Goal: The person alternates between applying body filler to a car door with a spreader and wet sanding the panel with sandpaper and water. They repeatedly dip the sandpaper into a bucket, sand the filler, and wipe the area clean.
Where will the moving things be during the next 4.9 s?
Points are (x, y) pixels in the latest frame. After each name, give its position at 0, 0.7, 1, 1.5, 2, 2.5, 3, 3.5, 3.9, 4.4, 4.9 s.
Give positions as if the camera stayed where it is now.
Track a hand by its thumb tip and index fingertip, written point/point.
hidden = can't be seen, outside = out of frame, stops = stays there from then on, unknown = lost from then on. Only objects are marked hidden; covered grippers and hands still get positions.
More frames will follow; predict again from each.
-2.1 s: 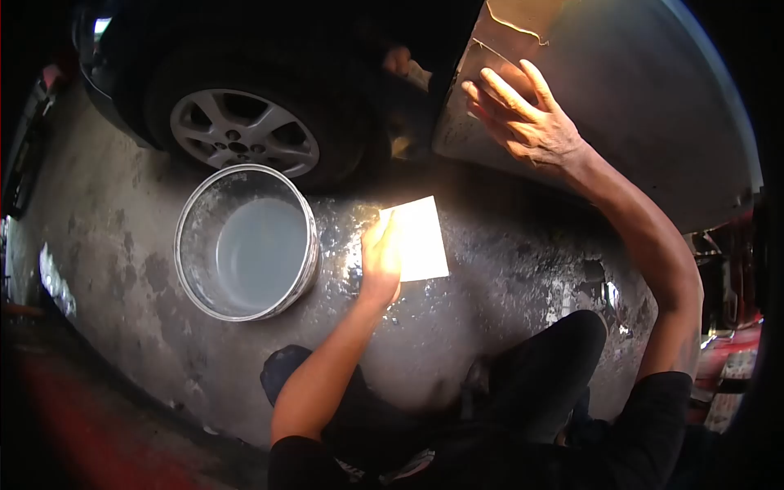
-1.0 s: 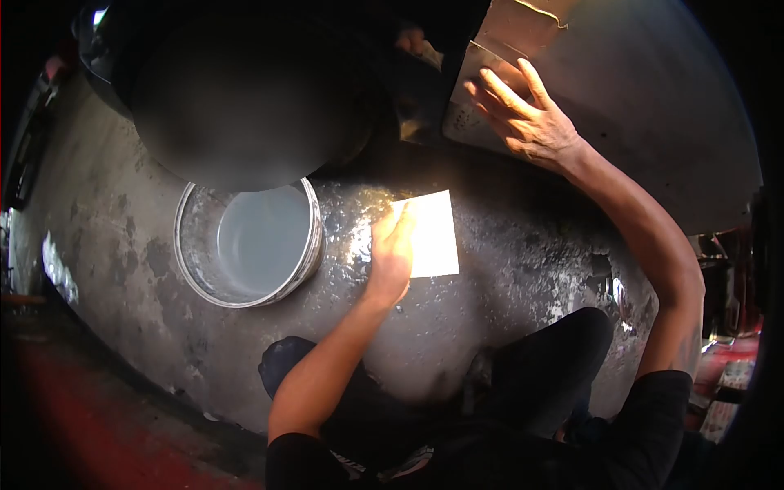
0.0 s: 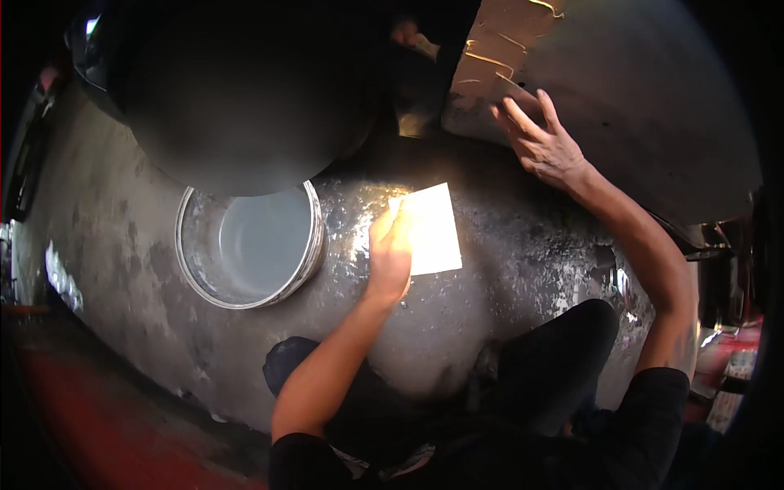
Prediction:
flat metal filler spreader: (428, 230) (421, 205) (431, 203) (432, 220) (443, 216) (457, 193) (498, 244) (533, 257) (524, 265) (505, 246) (484, 206)
shiny metal filler spreader: (512, 100) (460, 221) (477, 204) (461, 248) (504, 251) (543, 208) (553, 199) (559, 229) (543, 250) (594, 251) (555, 183)
left hand: (409, 211)/(425, 219) (395, 188)/(414, 181) (396, 179)/(420, 177) (400, 190)/(424, 192) (426, 202)/(441, 201) (445, 193)/(466, 198) (488, 218)/(513, 250) (520, 222)/(518, 215) (500, 236)/(505, 247) (491, 235)/(494, 217) (458, 185)/(472, 190)
right hand: (523, 147)/(513, 126) (471, 258)/(449, 235) (500, 239)/(479, 210) (467, 272)/(450, 249) (514, 285)/(513, 266) (554, 247)/(551, 215) (557, 217)/(557, 185) (563, 222)/(559, 213) (550, 273)/(547, 251) (603, 273)/(609, 269) (569, 221)/(562, 186)

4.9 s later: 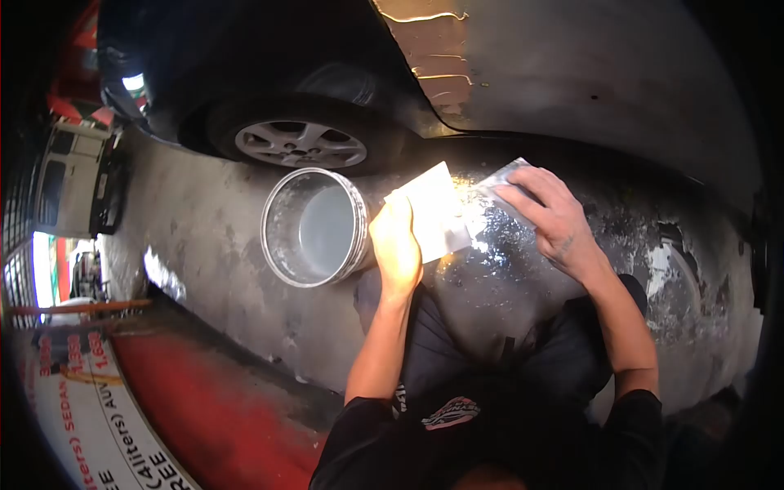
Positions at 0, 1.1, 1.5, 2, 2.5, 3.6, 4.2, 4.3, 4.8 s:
flat metal filler spreader: (430, 213) (313, 193) stops
left hand: (402, 202)/(421, 202) (295, 183)/(305, 180) (289, 178)/(302, 177) stops

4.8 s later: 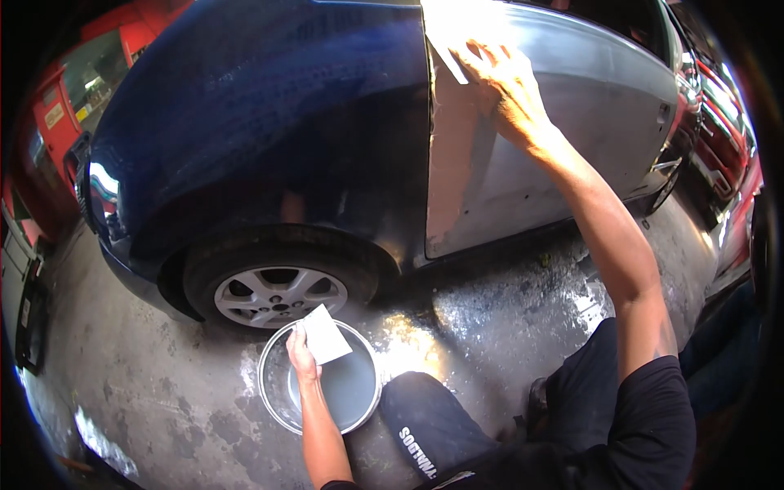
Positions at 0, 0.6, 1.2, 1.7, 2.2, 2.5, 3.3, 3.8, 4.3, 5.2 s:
flat metal filler spreader: (323, 336) (323, 335) (324, 335) (326, 334) (326, 333) (326, 333) (328, 333) (328, 333) (327, 335) (431, 313)
shiny metal filler spreader: (466, 56) (470, 100) (466, 130) (461, 154) (459, 177) (457, 189) (450, 219) (448, 232) (446, 243) (453, 304)
left hand: (298, 324)/(311, 321) (299, 324)/(312, 320) (299, 323)/(313, 320) (300, 321)/(314, 318) (299, 321)/(315, 318) (300, 321)/(314, 318) (300, 321)/(316, 318) (300, 321)/(315, 319) (297, 323)/(312, 320) (414, 310)/(417, 301)
right hand: (480, 77)/(458, 46) (474, 112)/(458, 89) (474, 143)/(455, 121) (468, 170)/(449, 149) (465, 191)/(447, 171) (458, 204)/(444, 185) (453, 232)/(438, 216) (450, 243)/(435, 229) (448, 254)/(434, 241) (479, 313)/(457, 298)

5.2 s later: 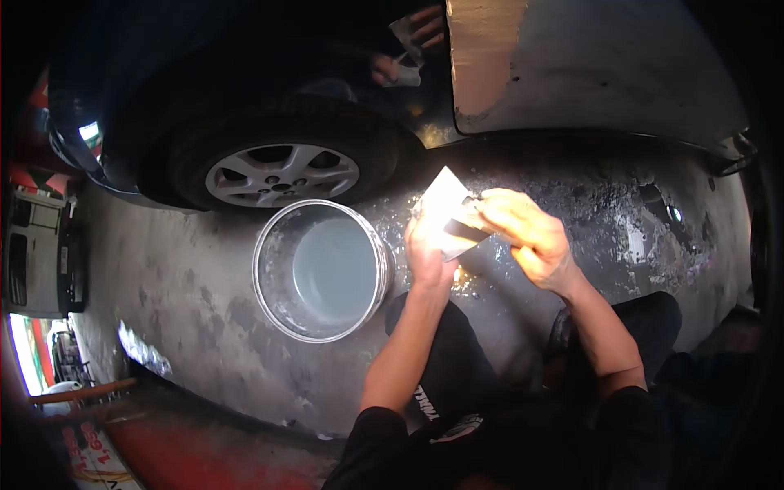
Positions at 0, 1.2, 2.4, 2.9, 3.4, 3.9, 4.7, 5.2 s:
flat metal filler spreader: (451, 214) (477, 229) (316, 200) stops
shiny metal filler spreader: (475, 218) (538, 224) hidden hidden hidden hidden outside (537, 31)
left hand: (428, 206)/(434, 193) (458, 222)/(468, 206) (287, 186)/(305, 185) stops
right hand: (512, 240)/(482, 213) (555, 262)/(527, 240) unknown

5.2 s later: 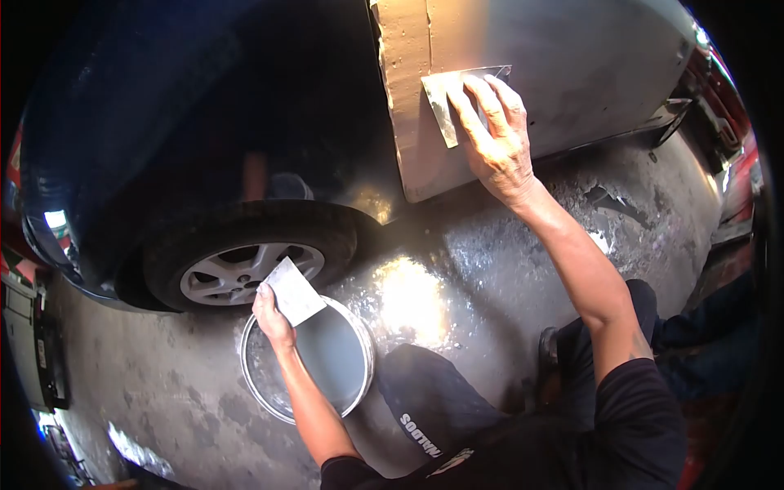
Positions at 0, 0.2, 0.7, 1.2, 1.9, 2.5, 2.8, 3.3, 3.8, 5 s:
flat metal filler spreader: (293, 292) (293, 292) (291, 291) (405, 268) (334, 279) (291, 298) stops
shiny metal filler spreader: (466, 103) (462, 122) (456, 172) (440, 283) (478, 259) outside outside outside outside (434, 23)
left hand: (262, 284)/(278, 279) (263, 284)/(278, 278) (260, 286)/(276, 280) (394, 277)/(401, 263) (294, 279)/(318, 272) (266, 287)/(282, 284) (265, 288)/(280, 284) stops
right hand: (472, 119)/(455, 90) (462, 139)/(449, 111) (458, 189)/(446, 169) (460, 301)/(439, 290) (512, 276)/(483, 256) unknown

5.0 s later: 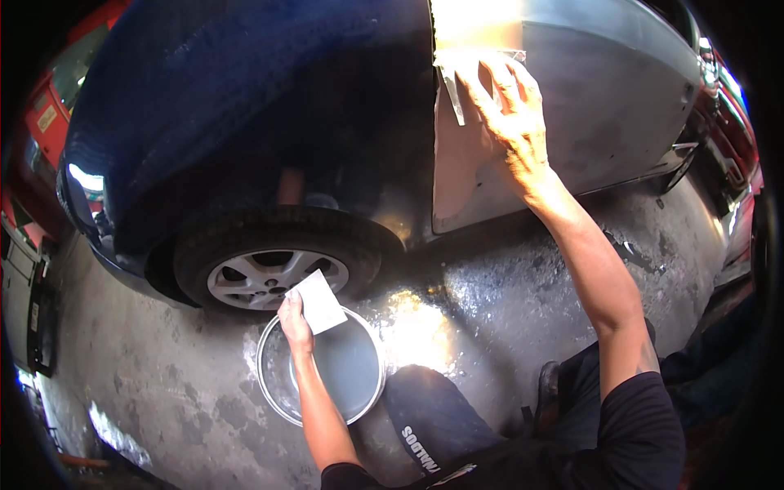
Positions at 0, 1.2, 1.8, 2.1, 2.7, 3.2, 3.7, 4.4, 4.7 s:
flat metal filler spreader: (316, 303) (319, 300) (319, 300) (320, 301) (321, 300) (320, 300) (442, 294) (454, 298) (422, 296)
shiny metal filler spreader: (479, 82) (471, 152) (465, 180) (461, 197) (458, 217) (461, 245) (465, 314) (484, 315) (490, 313)
left hand: (292, 291)/(308, 288) (295, 288)/(309, 287) (296, 288)/(308, 287) (295, 288)/(308, 287) (297, 288)/(307, 287) (294, 288)/(307, 287) (436, 302)/(443, 290) (449, 304)/(456, 296) (418, 308)/(416, 295)
right hand: (485, 102)/(462, 71) (472, 168)/(454, 145) (469, 195)/(449, 175) (468, 209)/(445, 192) (461, 229)/(443, 213) (466, 258)/(457, 241) (472, 332)/(457, 316) (489, 328)/(471, 315) (510, 327)/(491, 315)

